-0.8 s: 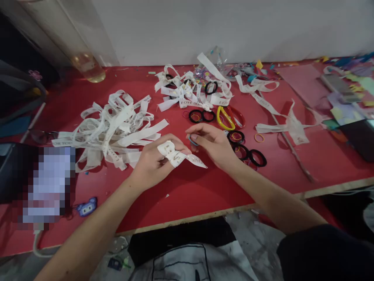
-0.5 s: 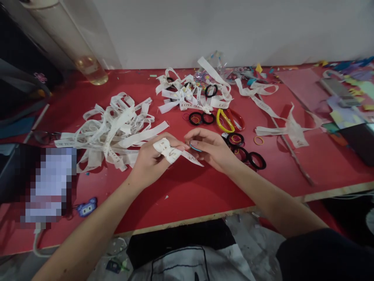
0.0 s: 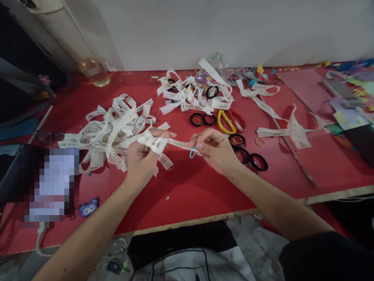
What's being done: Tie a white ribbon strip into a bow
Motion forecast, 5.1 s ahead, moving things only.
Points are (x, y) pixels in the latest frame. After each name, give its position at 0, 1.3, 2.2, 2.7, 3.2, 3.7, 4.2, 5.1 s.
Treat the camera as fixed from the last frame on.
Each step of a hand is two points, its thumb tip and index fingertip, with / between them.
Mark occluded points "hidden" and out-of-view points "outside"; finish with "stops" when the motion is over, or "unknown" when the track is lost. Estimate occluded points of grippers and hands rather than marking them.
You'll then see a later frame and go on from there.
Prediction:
white printed ribbon strip: (159, 144) (172, 147) (171, 147) (167, 145) (164, 141) (167, 140) (172, 143) (167, 141)
small blue rubber band: (192, 153) (187, 148) (185, 148) (183, 146) (189, 146) (180, 141) (178, 138) (183, 142)
left hand: (166, 135)/(171, 138) (181, 148)/(184, 147) (179, 146)/(183, 148) (177, 142)/(180, 145) (173, 134)/(175, 139) (173, 134)/(182, 134) (182, 145)/(185, 131) (175, 132)/(187, 131)
right hand: (195, 146)/(199, 142) (189, 143)/(191, 140) (186, 145)/(184, 146) (184, 148)/(185, 147) (192, 148)/(193, 149) (189, 153)/(191, 155) (200, 140)/(206, 145) (192, 152)/(195, 155)

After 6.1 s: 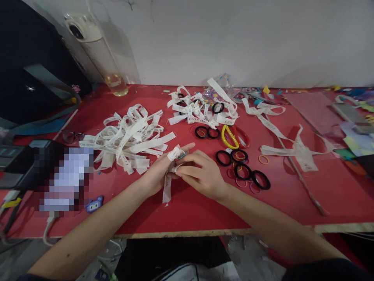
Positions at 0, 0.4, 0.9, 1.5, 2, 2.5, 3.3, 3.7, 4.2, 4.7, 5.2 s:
left hand: (183, 149)/(194, 146) (183, 147)/(195, 146) (185, 151)/(196, 147) (183, 148)/(195, 146) (184, 150)/(199, 150) (188, 153)/(195, 161) (183, 150)/(195, 158) (185, 150)/(193, 151) (186, 151)/(195, 153) (186, 152)/(199, 154) (186, 153)/(198, 149)
right hand: (181, 173)/(175, 174) (185, 164)/(177, 163) (184, 163)/(183, 164) (187, 164)/(178, 163) (186, 164)/(180, 164) (183, 165)/(183, 167) (183, 163)/(180, 164) (181, 164)/(179, 164) (180, 166)/(180, 165) (184, 166)/(186, 169) (186, 164)/(187, 168)

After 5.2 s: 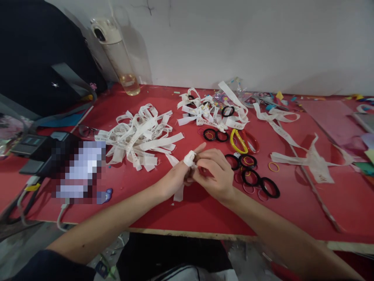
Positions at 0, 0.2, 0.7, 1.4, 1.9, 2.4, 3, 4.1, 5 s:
white printed ribbon strip: (189, 160) (189, 161) (189, 161) (194, 167) (198, 171) (197, 170) (199, 172) (190, 157) (191, 162)
left hand: (196, 153)/(206, 151) (196, 156)/(201, 144) (196, 153)/(204, 148) (200, 158)/(213, 155) (209, 171)/(214, 149) (204, 169)/(205, 147) (206, 175)/(215, 147) (198, 159)/(204, 142) (196, 166)/(206, 139)
right hand: (195, 165)/(196, 168) (197, 164)/(194, 166) (197, 162)/(195, 163) (202, 167)/(200, 170) (204, 167)/(203, 167) (205, 168)/(200, 172) (203, 169)/(200, 170) (202, 166)/(214, 173) (193, 166)/(192, 166)

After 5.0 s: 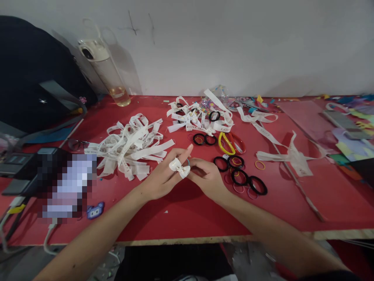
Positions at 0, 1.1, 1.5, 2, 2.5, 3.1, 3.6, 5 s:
white printed ribbon strip: (180, 168) (180, 165) (179, 163) (183, 170) (183, 173) (183, 172) (181, 168) (179, 158)
left hand: (186, 171)/(191, 145) (183, 165)/(184, 161) (183, 163)/(183, 159) (186, 171)/(185, 166) (184, 174)/(184, 168) (185, 174)/(182, 174) (185, 168)/(183, 169) (176, 157)/(174, 154)
right hand: (183, 172)/(182, 171) (184, 169)/(183, 174) (183, 169)/(181, 169) (187, 171)/(184, 161) (191, 178)/(188, 171) (189, 174)/(188, 168) (187, 170)/(188, 164) (197, 173)/(182, 154)

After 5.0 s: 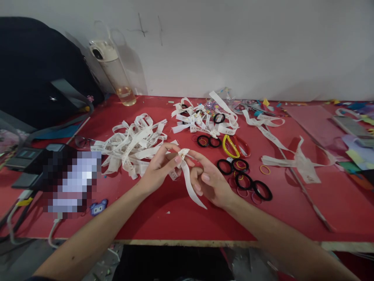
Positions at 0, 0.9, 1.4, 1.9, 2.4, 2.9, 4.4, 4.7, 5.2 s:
white printed ribbon strip: (183, 158) (187, 163) (190, 168) (190, 170) (189, 169) (190, 166) (194, 169) stops
left hand: (181, 158)/(178, 155) (184, 164)/(185, 160) (187, 171)/(190, 170) (186, 173)/(187, 172) (189, 174)/(186, 166) (189, 172)/(184, 164) (190, 176)/(190, 176) (190, 176)/(186, 177) (190, 177)/(185, 180)
right hand: (201, 175)/(187, 155) (201, 170)/(192, 165) (197, 163)/(197, 175) (196, 168)/(194, 173) (198, 165)/(195, 170) (196, 167)/(194, 171) (199, 169)/(192, 176) (194, 175)/(187, 175) (196, 166)/(198, 180)

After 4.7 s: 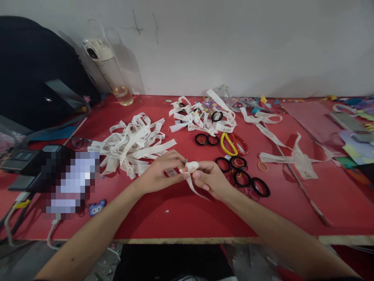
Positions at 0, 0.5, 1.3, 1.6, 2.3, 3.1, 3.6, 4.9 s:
white printed ribbon strip: (190, 169) (189, 167) (189, 163) (189, 163) (183, 163) (184, 164) (182, 164) (187, 164)
left hand: (188, 175)/(183, 176) (188, 175)/(183, 178) (186, 169)/(180, 176) (186, 168)/(179, 176) (185, 163)/(175, 174) stops
right hand: (192, 173)/(185, 173) (194, 164)/(196, 178) (191, 163)/(185, 170) (190, 163)/(188, 173) (203, 159)/(195, 169) (109, 224)/(119, 218) (89, 201)/(77, 190) unknown

